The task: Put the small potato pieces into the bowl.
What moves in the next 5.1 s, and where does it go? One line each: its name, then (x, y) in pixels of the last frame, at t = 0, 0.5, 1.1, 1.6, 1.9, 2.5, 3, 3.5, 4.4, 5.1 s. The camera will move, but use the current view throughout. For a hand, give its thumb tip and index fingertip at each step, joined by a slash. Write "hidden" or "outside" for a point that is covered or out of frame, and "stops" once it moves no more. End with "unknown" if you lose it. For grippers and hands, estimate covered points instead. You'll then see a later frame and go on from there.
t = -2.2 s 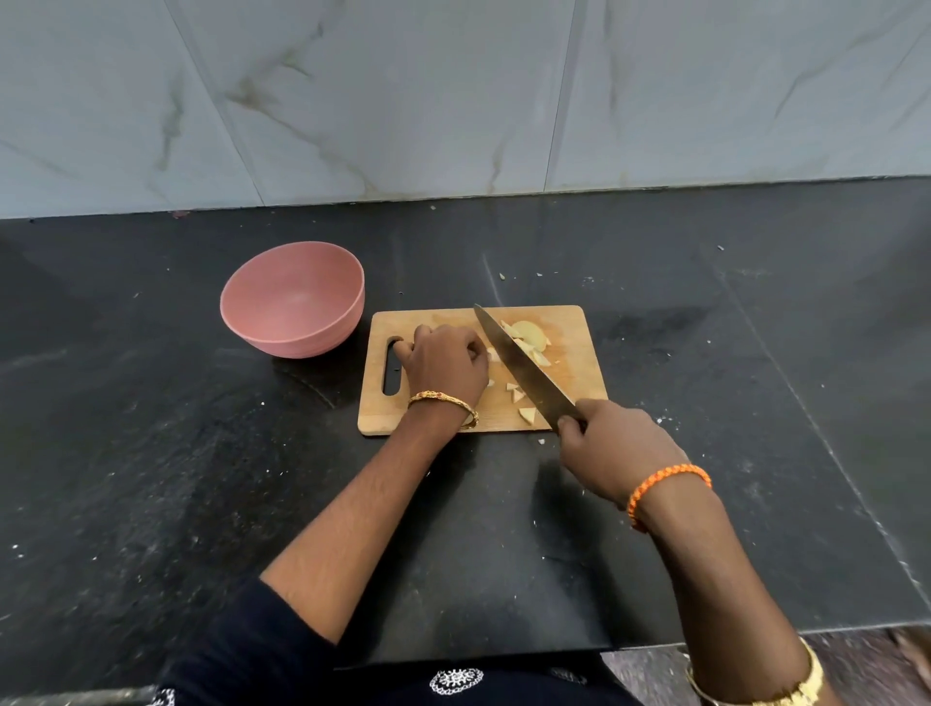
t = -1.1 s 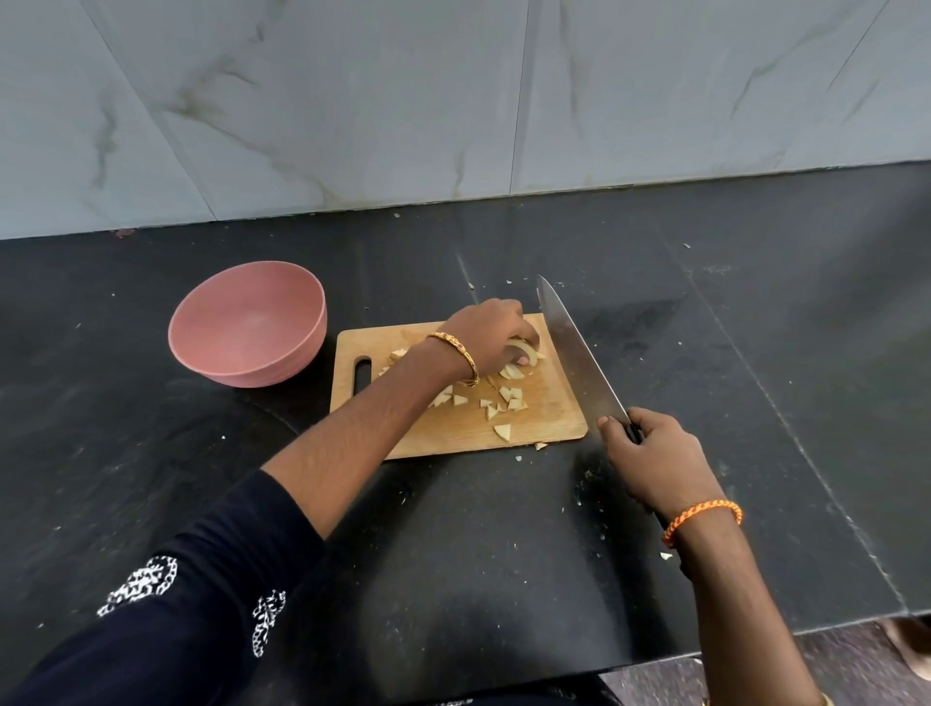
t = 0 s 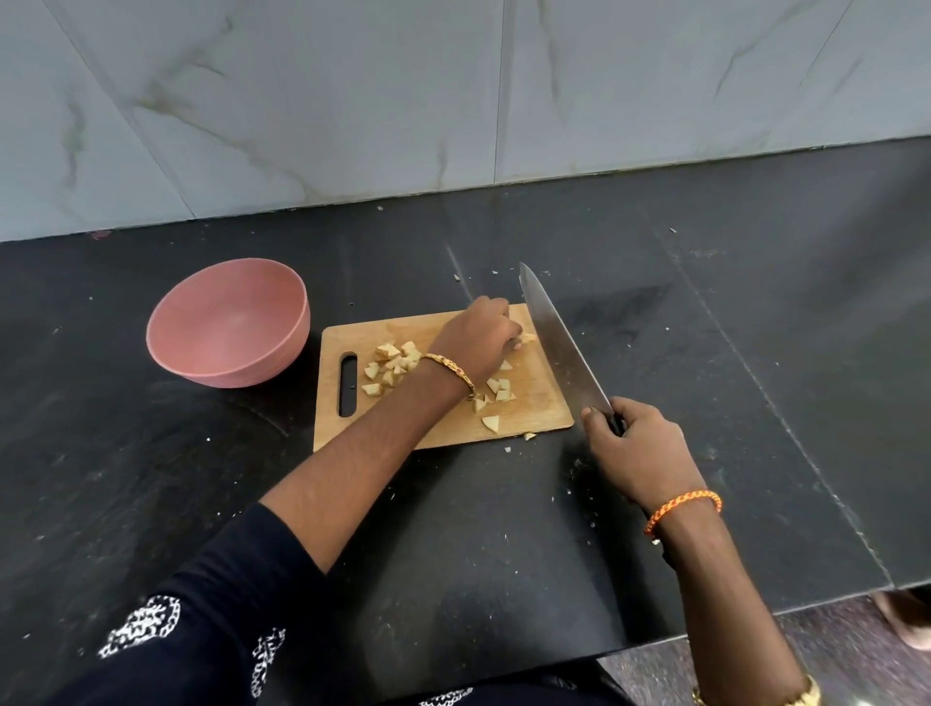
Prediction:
large kitchen knife with black handle: (580, 383) (547, 359) (530, 356) (561, 378) (534, 360) (548, 407) (538, 374) (539, 378) (583, 409) (534, 394)
left hand: (519, 329)/(514, 332) (494, 333)/(495, 332) (483, 335)/(490, 330) (488, 347)/(486, 327) (490, 349)/(487, 330) (485, 340)/(485, 329) (491, 348)/(487, 330) (491, 348)/(487, 329) (486, 343)/(470, 314) (483, 340)/(474, 319)
right hand: (588, 403)/(587, 431) (556, 376)/(555, 407) (540, 373)/(541, 381) (573, 399)/(569, 430) (542, 373)/(539, 394) (559, 432)/(557, 452) (547, 394)/(544, 421) (546, 395)/(544, 420) (599, 432)/(602, 463) (543, 409)/(540, 428)

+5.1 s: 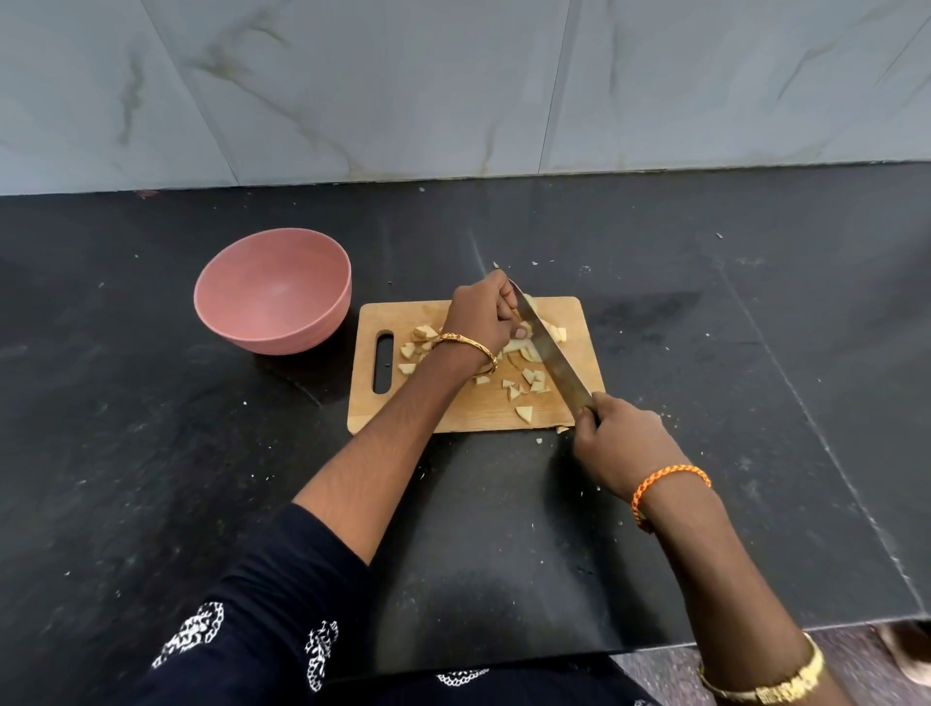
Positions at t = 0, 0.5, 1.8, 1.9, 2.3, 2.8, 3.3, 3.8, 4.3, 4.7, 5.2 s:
large kitchen knife with black handle: (572, 389) (582, 384) (616, 386) (614, 384) (580, 378) (553, 375) (561, 365) (575, 375) (552, 387) (561, 384) (596, 382)
chopped potato pieces: (524, 357) (525, 355) (516, 354) (516, 354) (516, 354) (495, 356) (493, 363) (493, 363) (493, 363) (493, 363) (506, 371)
left hand: (521, 330)/(514, 308) (516, 331)/(511, 308) (517, 288)/(527, 281) (528, 298)/(531, 292) (498, 267)/(498, 268) (440, 268)/(439, 268) (429, 285)/(427, 286) (547, 321)/(528, 344) (507, 303)/(489, 308) (489, 330)/(477, 312) (524, 347)/(535, 326)
right hand: (580, 404)/(575, 423) (594, 411)/(593, 437) (623, 414)/(624, 452) (620, 411)/(621, 447) (595, 401)/(593, 426) (570, 395)/(575, 414) (584, 390)/(585, 410) (566, 384)/(567, 408) (546, 400)/(550, 425) (555, 398)/(558, 422) (599, 401)/(592, 426)

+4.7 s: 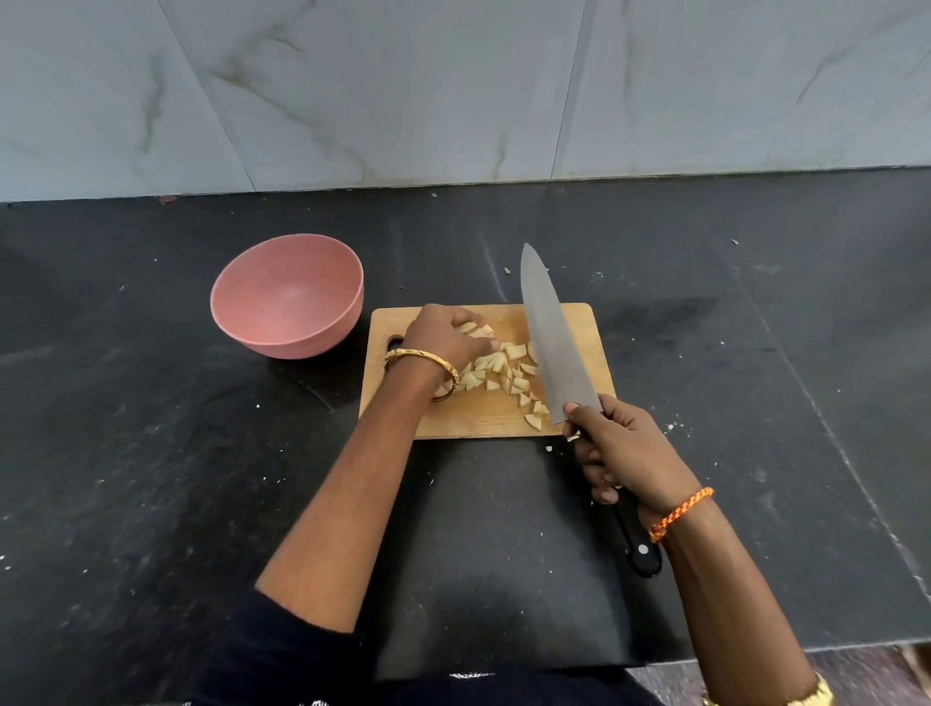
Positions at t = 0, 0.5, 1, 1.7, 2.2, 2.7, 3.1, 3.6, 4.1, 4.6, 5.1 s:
large kitchen knife with black handle: (572, 392) (607, 390) (602, 391) (611, 411) (577, 378) (595, 412) (619, 409) (601, 399) (606, 397) (588, 392) (605, 394)
chopped potato pieces: (496, 371) (516, 379) (518, 386) (451, 364) (448, 364) (447, 363) (500, 369) (492, 369) (450, 365) stops
left hand: (500, 337)/(488, 318) (535, 353)/(546, 332) (557, 331)/(538, 334) (531, 321)/(530, 325) (528, 328)/(532, 327) (527, 318)/(526, 319) (497, 305)/(493, 302) (505, 323)/(509, 304) (548, 323)/(544, 321) (544, 328)/(539, 323) (521, 323)/(531, 303)
right hand: (566, 406)/(568, 430) (610, 409)/(602, 435) (609, 413)/(600, 437) (626, 432)/(620, 448) (590, 392)/(587, 419) (609, 440)/(605, 457) (632, 429)/(628, 448) (615, 423)/(613, 448) (612, 419)/(613, 450) (595, 410)/(593, 431) (612, 416)/(608, 442)

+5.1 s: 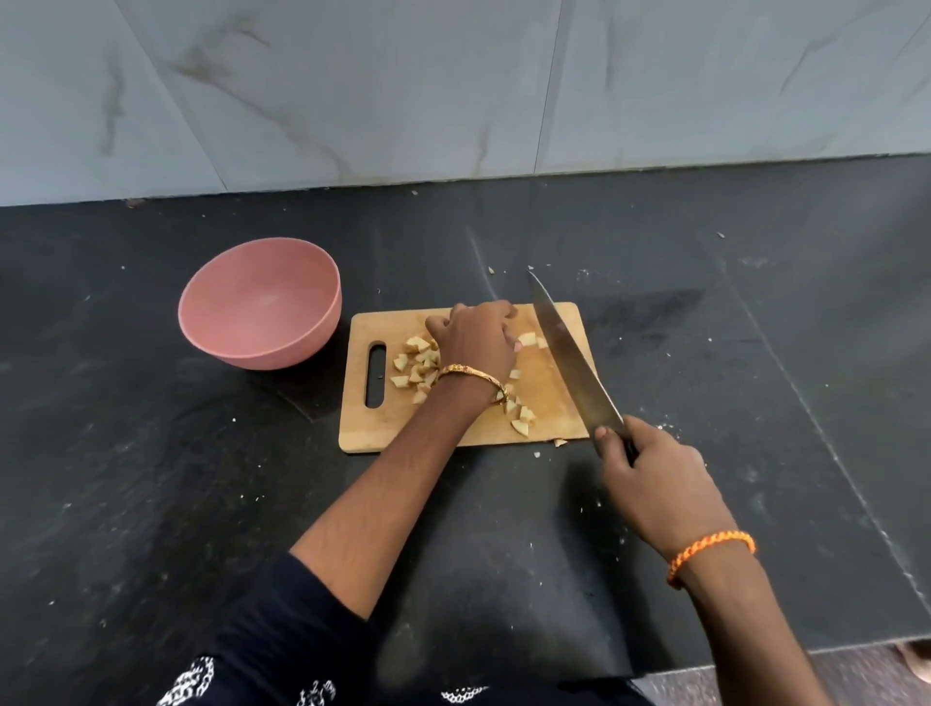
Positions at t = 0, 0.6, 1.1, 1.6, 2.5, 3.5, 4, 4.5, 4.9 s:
large kitchen knife with black handle: (592, 397) (580, 401) (616, 398) (629, 405) (557, 415) (595, 405) (571, 412) (556, 401) (611, 435)
chopped potato pieces: (431, 367) (429, 366) (474, 373) (478, 363) (470, 366) (477, 372) (485, 374) (483, 379) (481, 371)
left hand: (506, 324)/(515, 303) (511, 322)/(508, 290) (559, 420)/(546, 385) (491, 331)/(486, 321) (458, 338)/(455, 333) (520, 311)/(517, 310) (520, 343)/(515, 336) (522, 335)/(516, 326) (490, 317)/(496, 314)
right hand: (600, 420)/(596, 446) (591, 417)/(590, 441) (619, 423)/(623, 465) (640, 434)/(643, 464) (574, 437)/(591, 464) (610, 428)/(611, 456) (585, 435)/(581, 457) (563, 420)/(567, 436) (626, 468)/(629, 497)

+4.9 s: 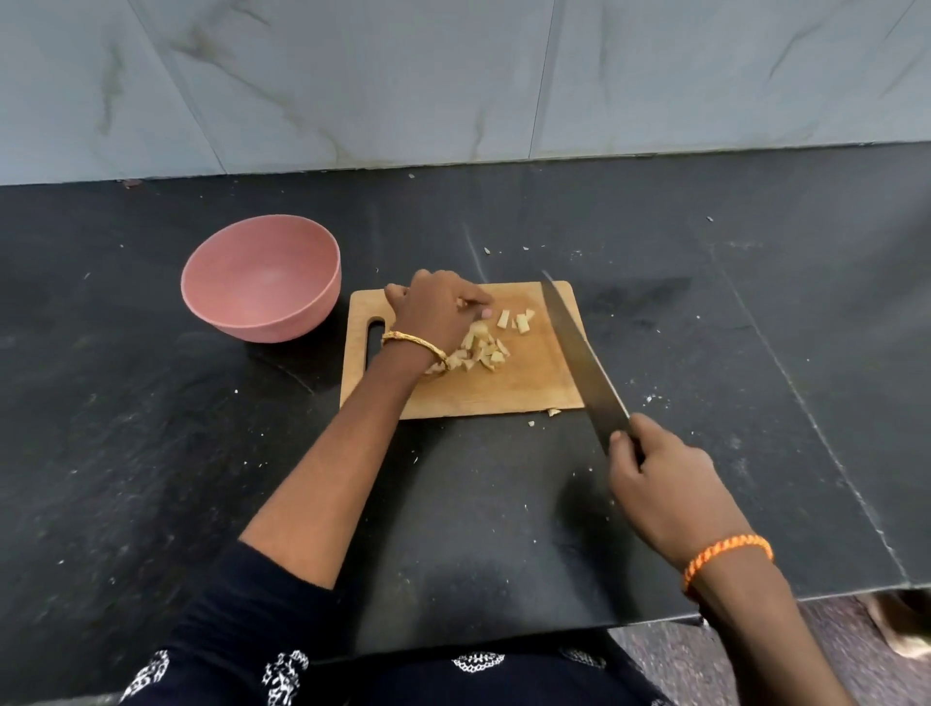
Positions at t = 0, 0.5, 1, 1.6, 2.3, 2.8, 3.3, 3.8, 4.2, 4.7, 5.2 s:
large kitchen knife with black handle: (602, 402) (534, 400) (549, 387) (556, 335) (645, 355) (631, 343) stops
chopped potato pieces: (477, 346) (446, 341) (480, 345) (480, 342) (455, 340) (454, 340) (438, 349) (458, 351) (454, 343) (459, 314) (304, 207)
left hand: (486, 293)/(492, 291) (386, 295)/(414, 320) (460, 292)/(454, 281) (457, 287)/(451, 267) (400, 312)/(400, 295) (448, 394)/(421, 313) (448, 391)/(425, 317) (442, 387)/(432, 325) (452, 376)/(441, 333) (452, 341)/(447, 316) (309, 243)/(304, 223)
right hand: (616, 432)/(619, 460) (554, 419)/(557, 430) (565, 409)/(578, 433) (565, 352)/(570, 387) (644, 370)/(674, 369) (485, 372)/(488, 314) (462, 336)/(432, 318) (484, 396)/(484, 335) (454, 381)/(449, 314) (464, 347)/(453, 315) (318, 244)/(307, 208)

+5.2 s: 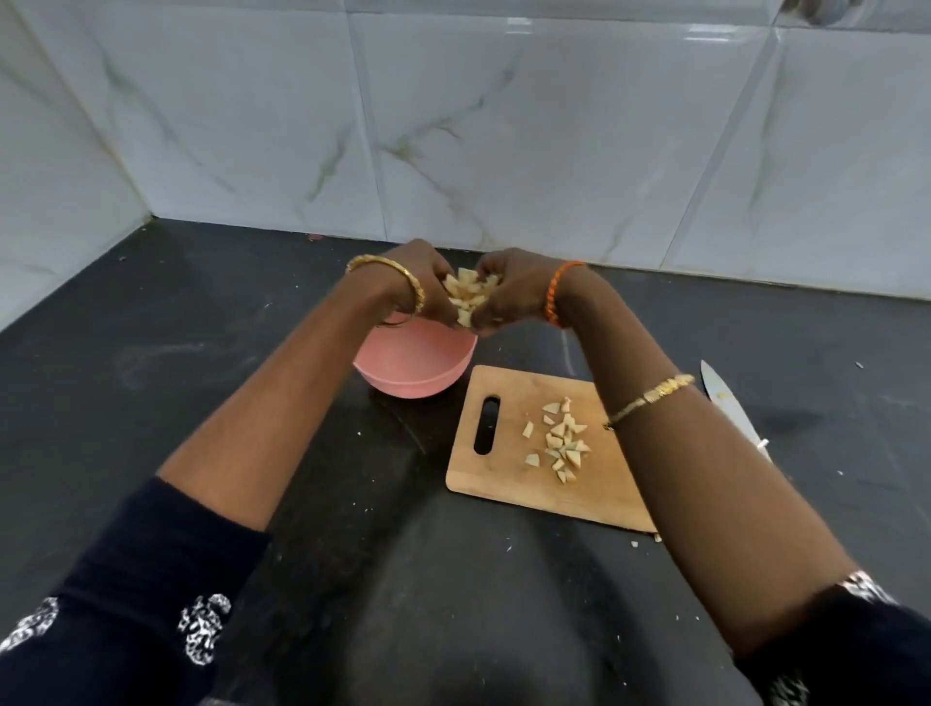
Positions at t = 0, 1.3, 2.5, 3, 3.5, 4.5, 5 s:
chopped potato pieces: (467, 293) (416, 360) stops
small handful of potato pieces: (561, 440) (556, 438) (556, 438) (560, 417) (476, 306) hidden hidden
left hand: (463, 323)/(460, 304) (555, 461)/(533, 411) (537, 432)/(539, 413) (540, 423)/(548, 422) (473, 305)/(480, 301) (437, 325)/(441, 300) (528, 431)/(533, 392)
right hand: (471, 326)/(466, 292) (563, 429)/(541, 401) (544, 451)/(547, 423) (534, 433)/(543, 416) (469, 301)/(479, 292) (471, 313)/(453, 309) (566, 469)/(538, 429)

